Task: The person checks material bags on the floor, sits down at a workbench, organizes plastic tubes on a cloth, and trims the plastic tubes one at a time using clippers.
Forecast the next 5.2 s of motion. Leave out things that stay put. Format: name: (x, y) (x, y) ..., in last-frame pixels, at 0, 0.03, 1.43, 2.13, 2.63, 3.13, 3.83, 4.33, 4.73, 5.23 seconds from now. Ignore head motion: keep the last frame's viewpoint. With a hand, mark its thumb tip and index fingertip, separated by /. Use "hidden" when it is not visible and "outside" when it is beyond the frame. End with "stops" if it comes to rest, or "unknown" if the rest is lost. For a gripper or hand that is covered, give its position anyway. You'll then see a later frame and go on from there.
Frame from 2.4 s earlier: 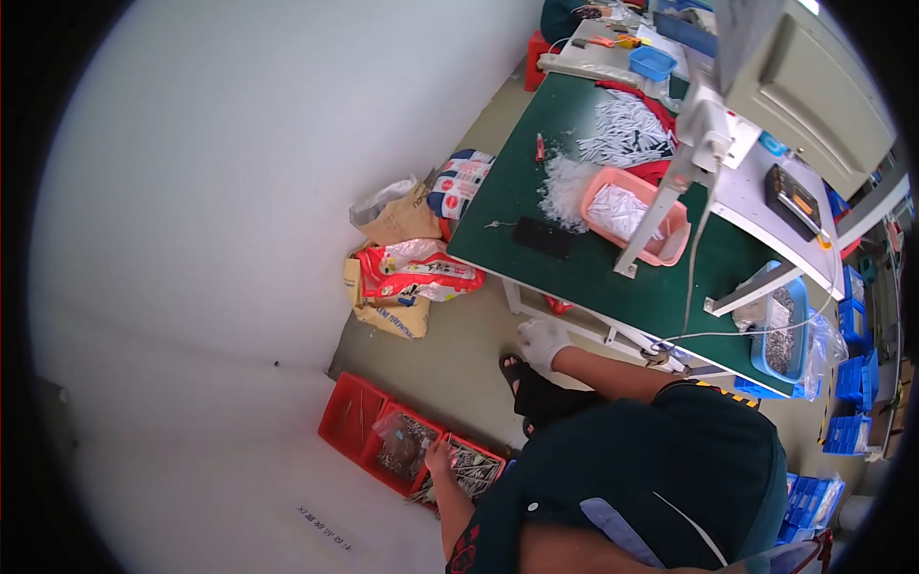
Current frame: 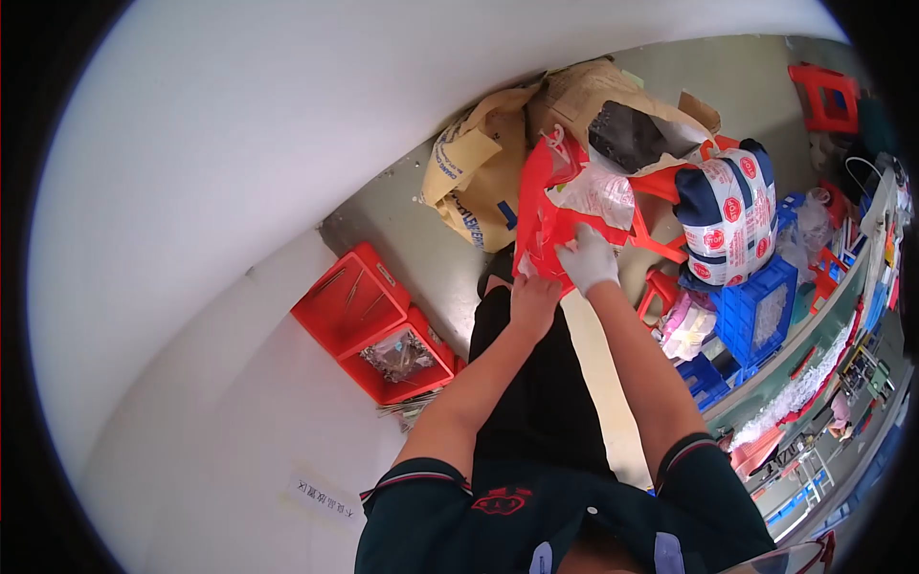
red and white woven sack: (567, 208) (563, 210) (635, 250) (388, 422) (274, 323) (324, 266) (303, 270) (324, 264) stops
left hand: (551, 294)/(549, 285) (554, 297)/(553, 289) (550, 318)/(552, 307) (337, 477)/(333, 465) (289, 379)/(282, 371) (323, 297)/(317, 307) (294, 325)/(304, 317) (468, 298)/(469, 294) (420, 189)/(411, 181) (404, 173)/(400, 165)
right hand: (561, 244)/(578, 231) (556, 243)/(574, 230) (721, 288)/(721, 279) (669, 430)/(661, 414) (272, 278)/(281, 252) (329, 213)/(333, 209) (307, 229)/(284, 217) (589, 314)/(591, 306) (538, 327)/(536, 322) (534, 310)/(533, 305)

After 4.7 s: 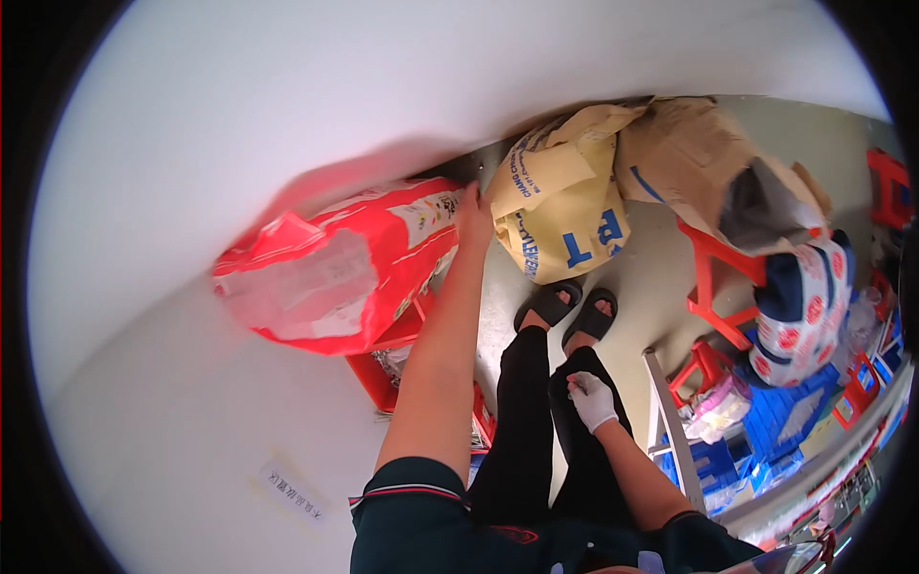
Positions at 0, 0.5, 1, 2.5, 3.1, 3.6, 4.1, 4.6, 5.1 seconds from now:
yellow paper sack with blue lettering: (560, 194) (560, 194) (560, 194) (548, 172) (555, 198) (564, 184) (558, 251) (574, 259) (597, 277)
small shiny metal part: (481, 166) (481, 166) hidden (707, 261) hidden hidden hidden hidden hidden
left hand: (473, 196)/(465, 184) (456, 173)/(453, 163) (453, 166)/(451, 163) (659, 266)/(665, 237) (586, 209)/(569, 156) (488, 251)/(485, 238) (537, 362)/(539, 343) (479, 250)/(466, 214) (506, 338)/(506, 312)
right hand: (568, 384)/(567, 378) (572, 369)/(571, 362) (569, 366)/(568, 359) (551, 211)/(553, 203) (529, 258)/(532, 256) (512, 325)/(512, 312) (609, 304)/(613, 306) (616, 369)/(614, 375) (650, 393)/(648, 399)

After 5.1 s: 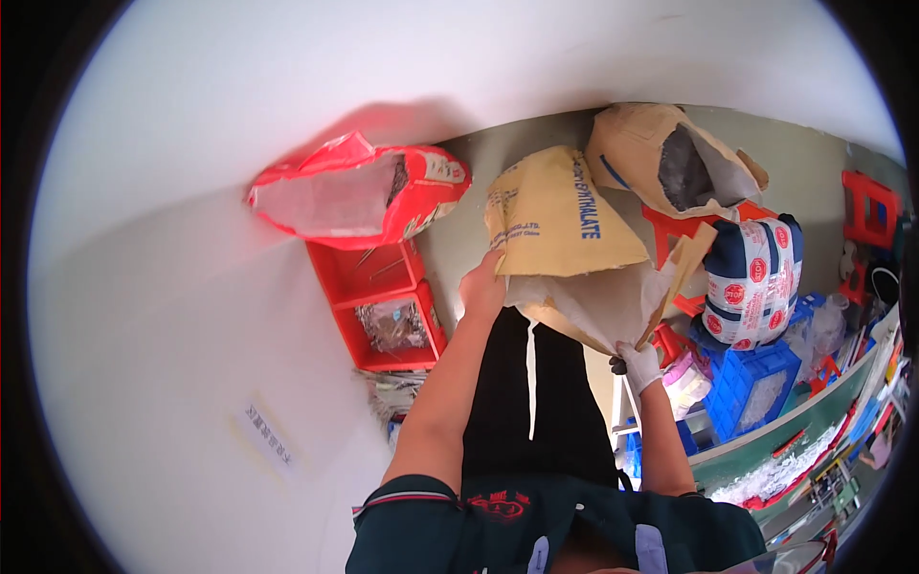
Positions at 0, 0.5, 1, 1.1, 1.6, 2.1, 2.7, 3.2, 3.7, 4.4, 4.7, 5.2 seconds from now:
yellow paper sack with blue lettering: (574, 244) (526, 271) (424, 270) (414, 257) (410, 254) (432, 242) (489, 212) stops
brown paper sack with white lining: (672, 161) (672, 161) (672, 161) (672, 161) (672, 161) (672, 161) (668, 158) (650, 149) (657, 162) (651, 168) (642, 166) (591, 156)
left hand: (493, 275)/(495, 253) (442, 262)/(456, 242) (348, 270)/(358, 253) (335, 261)/(341, 244) (332, 259)/(333, 247) (336, 265)/(317, 250) (619, 170)/(605, 147) (618, 161)/(629, 146) (615, 171)/(605, 138) (620, 248)/(606, 234) (599, 228)/(596, 229) (509, 187)/(512, 185)
right hand: (615, 340)/(614, 348) (541, 356)/(542, 357) (436, 340)/(448, 351) (430, 320)/(442, 333) (407, 321)/(426, 330) (550, 273)/(555, 271) (736, 197)/(744, 187) (740, 218)/(737, 219) (708, 201)/(706, 205) (715, 155)/(715, 143) (686, 181)/(690, 169) (645, 138)/(651, 134)

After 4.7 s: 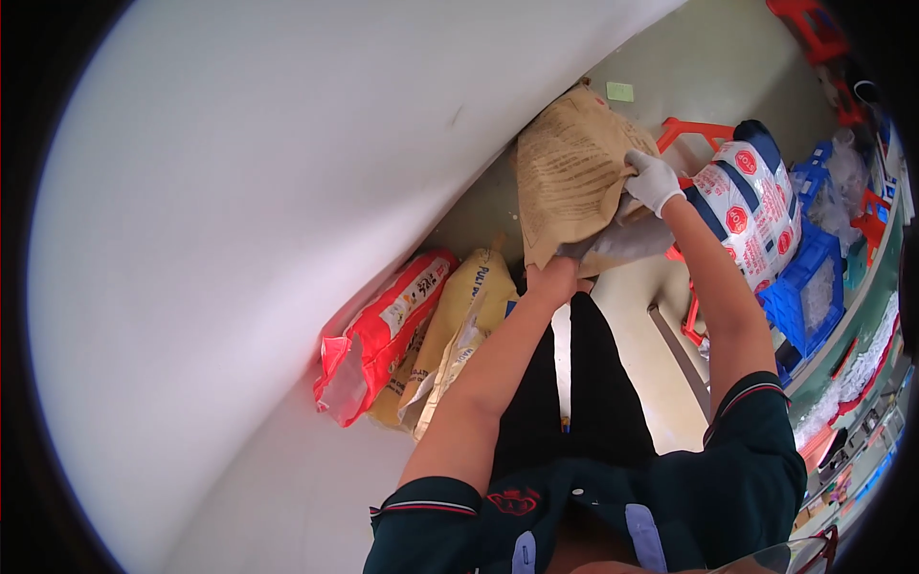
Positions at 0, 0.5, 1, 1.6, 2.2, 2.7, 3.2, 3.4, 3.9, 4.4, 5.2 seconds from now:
brown paper sack with white lining: (582, 179) (529, 208) (479, 238) (466, 252) (524, 300) stops
red stool with taped navy cushion: (740, 205) (740, 205) (740, 205) (740, 205) (716, 209) (714, 211) (713, 189) (700, 189) (703, 191) (703, 179) hidden
left hand: (569, 274)/(569, 273) (475, 292)/(478, 285) (383, 327)/(375, 321) (396, 356)/(389, 334) (532, 306)/(532, 293) (503, 323)/(493, 318) (708, 230)/(725, 208) (697, 233)/(718, 204) (694, 228)/(710, 199) (701, 205)/(703, 187) (820, 283)/(825, 276)
right hand: (626, 174)/(624, 157) (560, 171)/(567, 153) (434, 211)/(436, 205) (542, 246)/(555, 220) (761, 268)/(748, 278) (726, 252)/(732, 263) (717, 256)/(720, 253) (742, 314)/(744, 307) (731, 396)/(723, 394) (738, 390)/(730, 386) (739, 288)/(732, 283)

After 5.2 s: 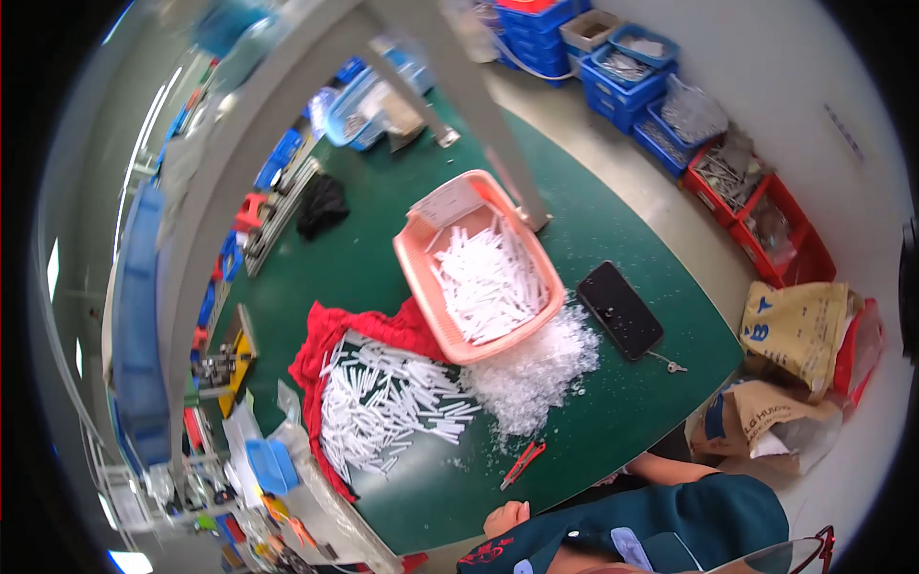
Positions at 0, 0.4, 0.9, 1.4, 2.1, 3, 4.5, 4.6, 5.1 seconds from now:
left hand: (526, 505)/(518, 511) (498, 512)/(488, 521) (481, 495)/(469, 502) (468, 494)/(457, 501) (505, 511)/(500, 522) outside (340, 458)/(332, 455) (319, 427)/(312, 423) (323, 383)/(306, 372)
right hand: (616, 462)/(614, 457) (599, 462)/(596, 458) (591, 471)/(589, 467) (577, 467)/(574, 464) (596, 465)/(591, 459) (631, 468)/(628, 458) (437, 423)/(429, 407) (374, 356)/(372, 337) (329, 328)/(322, 306)

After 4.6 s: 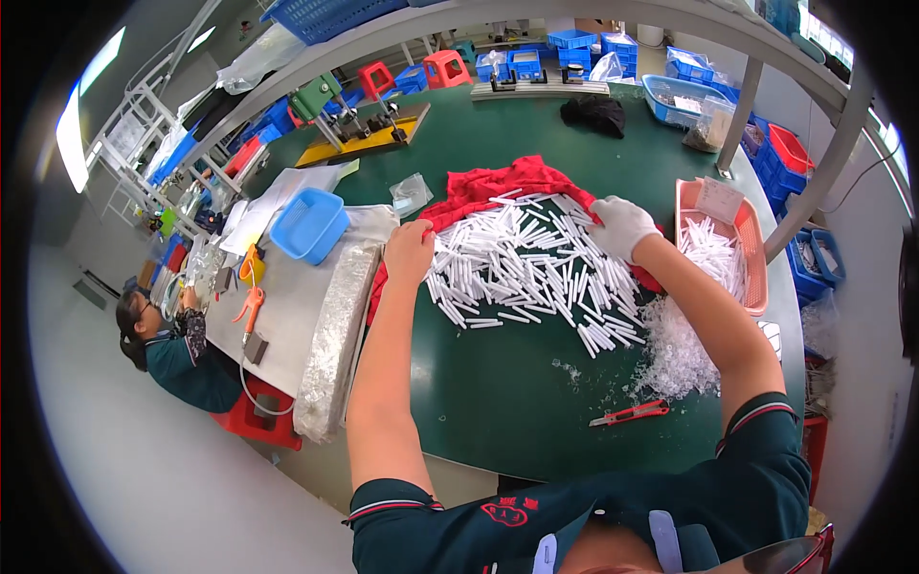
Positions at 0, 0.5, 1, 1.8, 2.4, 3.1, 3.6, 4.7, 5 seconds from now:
red cloth: (510, 182) (493, 189) (478, 223) (475, 220) (486, 221) (502, 212) (489, 207) (486, 200) (475, 212)
pile of white plastic tubes: (524, 265) (524, 265) (524, 265) (504, 287) (512, 290) (524, 286) (524, 286) (506, 283) (499, 291)
left hand: (431, 235)/(427, 226) (456, 217)/(452, 194) (434, 253)/(435, 241) (415, 252)/(413, 241) (435, 246)/(436, 234) (458, 224)/(458, 223) (458, 241)/(455, 235) (549, 326)/(555, 314) (551, 326)/(556, 313)
right hand: (589, 228)/(597, 217) (525, 185)/(531, 168) (519, 226)/(506, 215) (516, 190)/(508, 191) (524, 223)/(513, 215) (633, 242)/(613, 222) (576, 256)/(570, 242) (587, 224)/(573, 211) (601, 254)/(591, 229)

